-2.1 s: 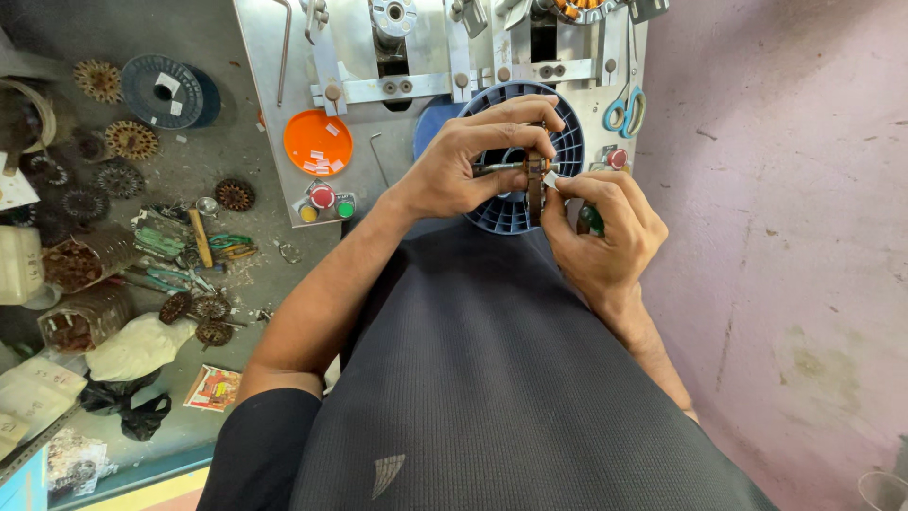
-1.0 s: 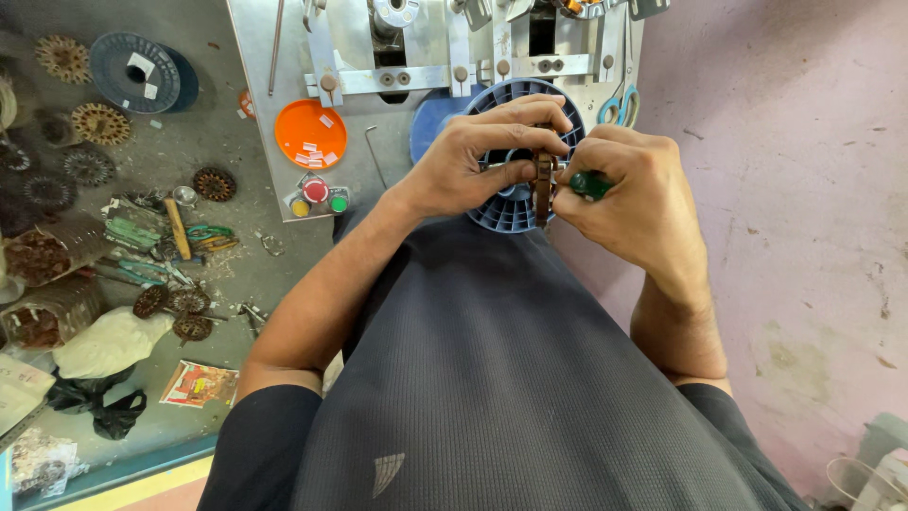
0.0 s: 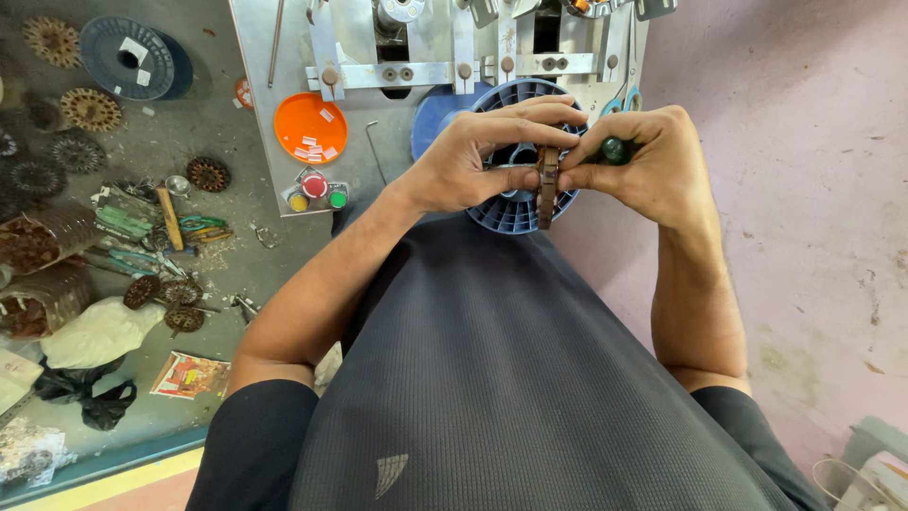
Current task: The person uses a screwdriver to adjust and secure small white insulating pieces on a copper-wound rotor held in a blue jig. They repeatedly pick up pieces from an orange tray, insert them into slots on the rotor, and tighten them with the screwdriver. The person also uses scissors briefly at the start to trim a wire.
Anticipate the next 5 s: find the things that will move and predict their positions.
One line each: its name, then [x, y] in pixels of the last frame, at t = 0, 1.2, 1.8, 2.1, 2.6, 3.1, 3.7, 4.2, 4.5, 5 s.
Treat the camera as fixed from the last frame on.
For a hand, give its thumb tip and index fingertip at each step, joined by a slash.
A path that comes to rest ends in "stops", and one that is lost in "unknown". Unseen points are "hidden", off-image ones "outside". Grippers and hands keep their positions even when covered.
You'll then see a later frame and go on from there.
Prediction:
copper-wound rotor with shaft: [548, 179] [575, 155] [572, 165] [572, 164] [575, 151] [575, 151] [575, 151] [575, 151] [575, 151] [569, 170]
green-handled screwdriver: [613, 150] [659, 219] [625, 183] [672, 167] [617, 190] [706, 181] [616, 223] [632, 233] [610, 214] [624, 217]
small white insulating piece: hidden hidden hidden hidden hidden hidden [524, 171] [582, 202] [570, 197] [581, 177]
left hand: [542, 191]/[571, 141] [554, 203]/[579, 110] [544, 177]/[574, 137] [547, 167]/[576, 135] [502, 140]/[500, 115] [336, 111]/[324, 104] [508, 166]/[508, 158] [572, 200]/[578, 195] [564, 191]/[569, 183] [554, 183]/[596, 137]
right hand: [563, 175]/[571, 158] [617, 199]/[716, 208] [594, 183]/[650, 186] [624, 154]/[713, 145] [605, 173]/[633, 176] [663, 173]/[769, 146] [558, 205]/[574, 177] [585, 197]/[601, 198] [578, 189]/[590, 184] [582, 187]/[598, 180]

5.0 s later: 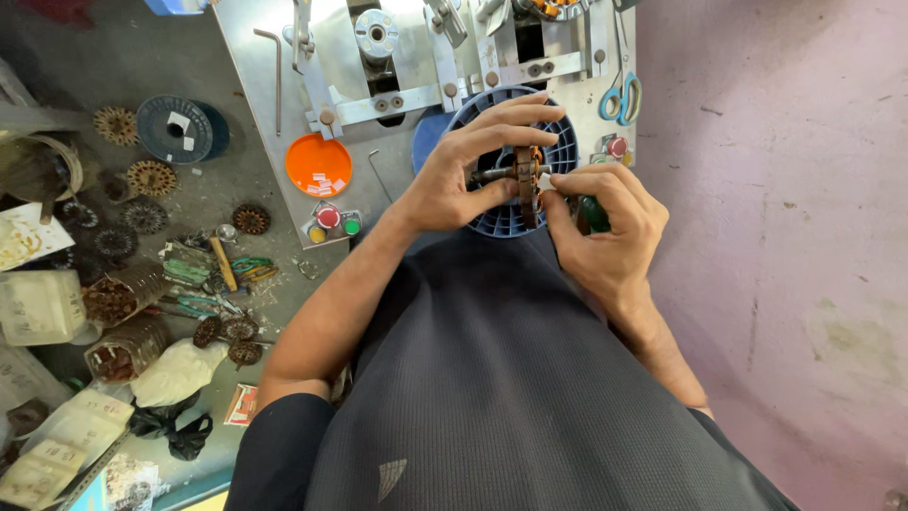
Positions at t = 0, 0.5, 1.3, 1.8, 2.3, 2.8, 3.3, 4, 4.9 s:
copper-wound rotor with shaft: [528, 177] [528, 184] [528, 188] [531, 187] [533, 179] [528, 173] [530, 177] [530, 181] [529, 154]
green-handled screwdriver: [593, 214] [579, 220] [590, 168] [588, 160] [662, 153] [619, 232] [612, 196] [577, 193] [594, 40]
left hand: [522, 191]/[548, 142] [522, 197]/[540, 156] [522, 200]/[543, 154] [529, 202]/[539, 151] [545, 236]/[551, 136] [517, 193]/[543, 141] [523, 187]/[544, 147] [523, 187]/[534, 138] [339, 158]/[328, 142]
right hand: [550, 191]/[560, 182] [543, 184]/[554, 180] [549, 191]/[551, 170] [551, 186]/[558, 171] [675, 146]/[706, 118] [585, 210]/[662, 231] [580, 186]/[647, 183] [560, 181]/[601, 164] [557, 31]/outside

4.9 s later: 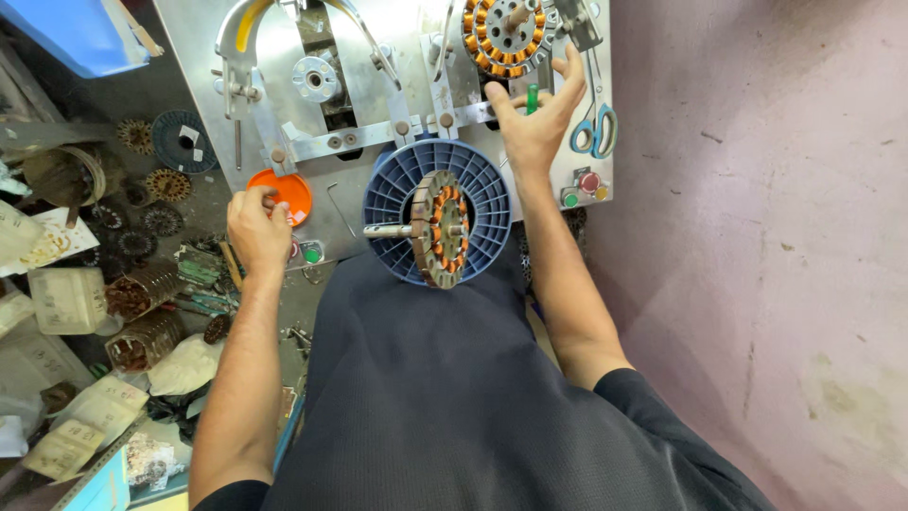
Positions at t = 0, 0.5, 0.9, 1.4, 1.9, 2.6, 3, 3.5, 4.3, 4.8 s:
copper-wound rotor with shaft: [438, 230] [438, 230] [438, 230] [438, 230] [438, 230] [438, 230] [438, 230] [424, 256] [427, 262] [421, 270]
green-handled screwdriver: [532, 99] [513, 93] [489, 86] [538, 157] [560, 265] [499, 307] [467, 336] [439, 336] [429, 324] [460, 274]
small white insulating piece: hidden hidden hidden [327, 294] [482, 260] [444, 296] [418, 298] [402, 286] [400, 282] [413, 281]
left hand: [286, 205]/[274, 191] [286, 218]/[276, 211] [311, 263]/[299, 254] [312, 286]/[297, 290] [488, 265]/[460, 251] [438, 293]/[433, 292] [387, 298]/[378, 290] [389, 285]/[392, 254] [390, 274]/[394, 254] [388, 290]/[389, 254]
right hand: [494, 91]/[571, 48] [464, 82]/[535, 40] [471, 85]/[479, 49] [485, 145]/[490, 134] [491, 264]/[500, 247] [467, 280]/[454, 284] [429, 296]/[430, 291] [411, 289]/[408, 288] [412, 284]/[398, 284] [421, 283]/[419, 271]

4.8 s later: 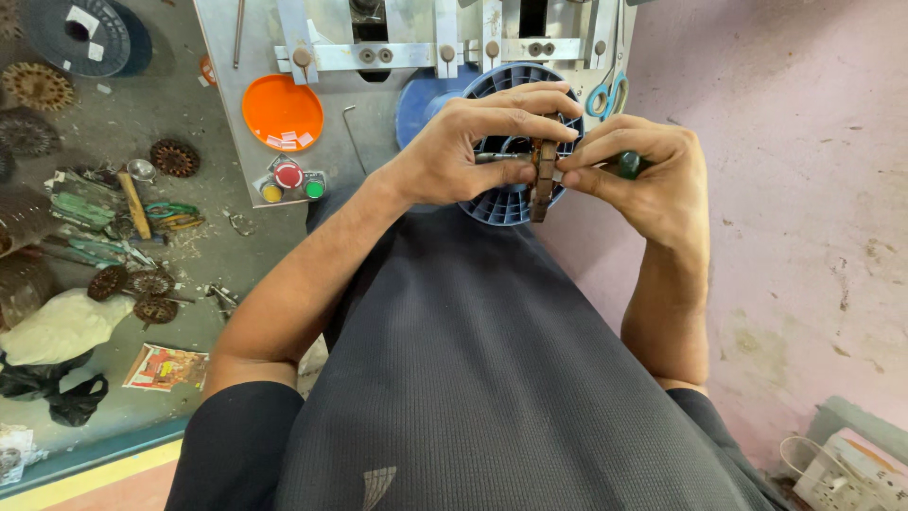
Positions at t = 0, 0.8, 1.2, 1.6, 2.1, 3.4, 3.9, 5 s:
copper-wound rotor with shaft: [543, 170] [546, 167] [553, 155] [547, 160] [550, 166] [564, 150] stops
green-handled screwdriver: [626, 165] [663, 152] [670, 209] [629, 240] [635, 195] [707, 186] [693, 196] [629, 245]
small white insulating piece: hidden hidden hidden hidden hidden hidden [315, 122] [582, 205]
left hand: [535, 182]/[568, 134] [550, 237]/[574, 85] [559, 224]/[577, 84] [536, 172]/[571, 133] [539, 178]/[567, 140] [316, 129]/[303, 124] [314, 115]/[298, 106] [571, 222]/[571, 207]
right hand: [564, 178]/[573, 162] [650, 151]/[692, 105] [624, 191]/[721, 199] [590, 205]/[675, 248] [596, 185]/[683, 187] [674, 164]/[771, 167] [660, 173]/[746, 174] [578, 203]/[592, 200]

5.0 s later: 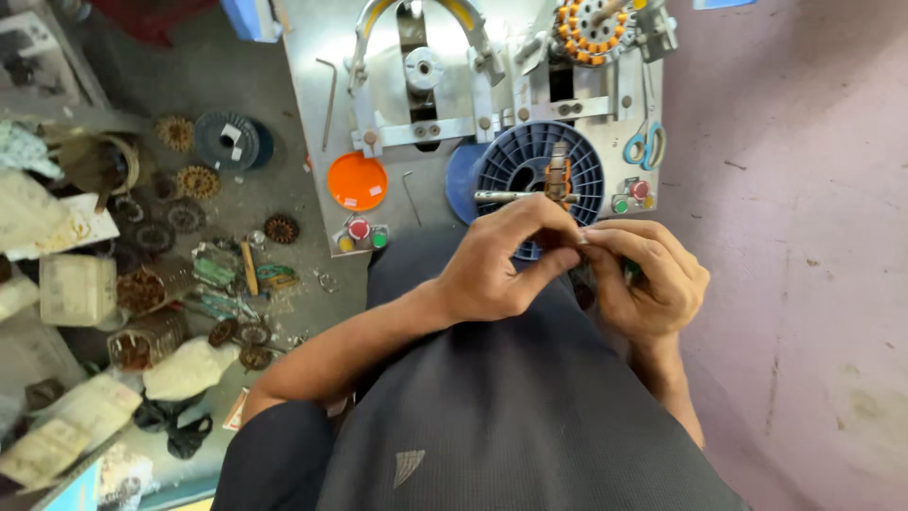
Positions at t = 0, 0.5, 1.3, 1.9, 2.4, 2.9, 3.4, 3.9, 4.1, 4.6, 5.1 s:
copper-wound rotor with shaft: [558, 182] [558, 182] [570, 216] [568, 216] [568, 219] [562, 219] [571, 207] [573, 200] [575, 202] stops
green-handled screwdriver: [633, 273] [628, 282] [628, 254] [615, 246] [641, 216] [638, 207] [644, 203] [683, 245] [665, 268] [651, 239] [677, 194]
blue plastic spool jig: [536, 180] [536, 180] [536, 180] [536, 180] [536, 180] [529, 196] [542, 196] [555, 192] stops
small white insulating piece: [582, 234] [584, 227] [588, 217] [581, 215] [584, 221] hidden hidden hidden hidden hidden hidden
left hand: [571, 248]/[568, 235] [581, 263]/[589, 249] [565, 226]/[592, 186] [564, 217]/[586, 193] [564, 224]/[587, 188] [562, 232]/[589, 186] [574, 255]/[589, 151] [571, 260]/[577, 146] [561, 223]/[584, 160] [563, 220]/[590, 182] [570, 211]/[592, 181]
right hand: [583, 234]/[592, 230] [595, 248]/[608, 250] [592, 224]/[604, 216] [587, 218]/[591, 214] [590, 224]/[596, 213] [587, 221]/[596, 208] [630, 211]/[659, 167] [644, 233]/[749, 237] [626, 246]/[719, 270] [616, 226]/[694, 232] [628, 194]/[715, 168]

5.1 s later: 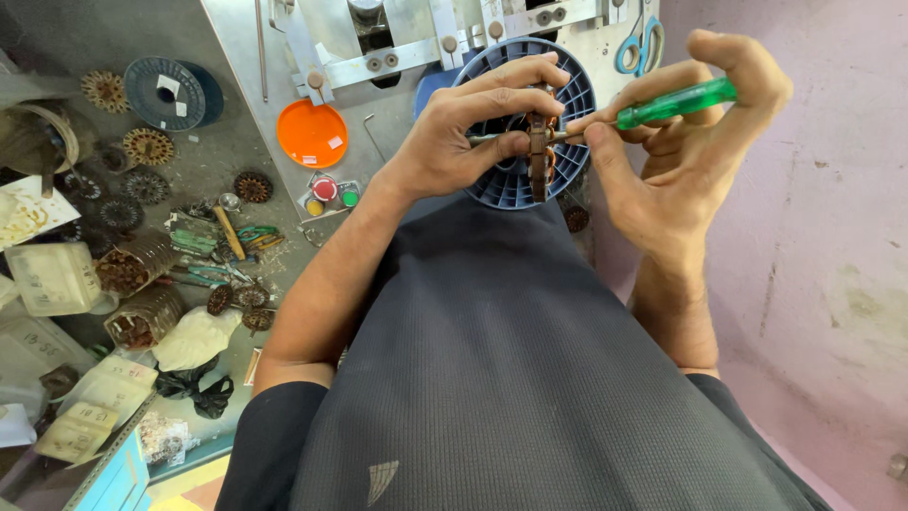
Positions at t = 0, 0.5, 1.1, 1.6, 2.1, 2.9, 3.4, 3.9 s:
green-handled screwdriver: [653, 111] [756, 158] [684, 178] [636, 195] [593, 210] [603, 198] [585, 198] [609, 159]
small white insulating piece: hidden hidden [331, 149] [501, 196] [538, 204] [557, 154] stops
left hand: [532, 148]/[553, 109] [375, 127]/[364, 122] [335, 149]/[330, 143] [495, 203]/[494, 193] [530, 201]/[531, 190] [532, 169]/[555, 130] [531, 165]/[555, 130] [530, 157]/[555, 123]
right hand: [596, 119]/[697, 72] [684, 130]/[819, 135] [646, 156]/[708, 131] [517, 194]/[511, 195] [546, 195]/[553, 187] [558, 158]/[571, 153] [557, 157]/[561, 155] [560, 163]/[565, 148]

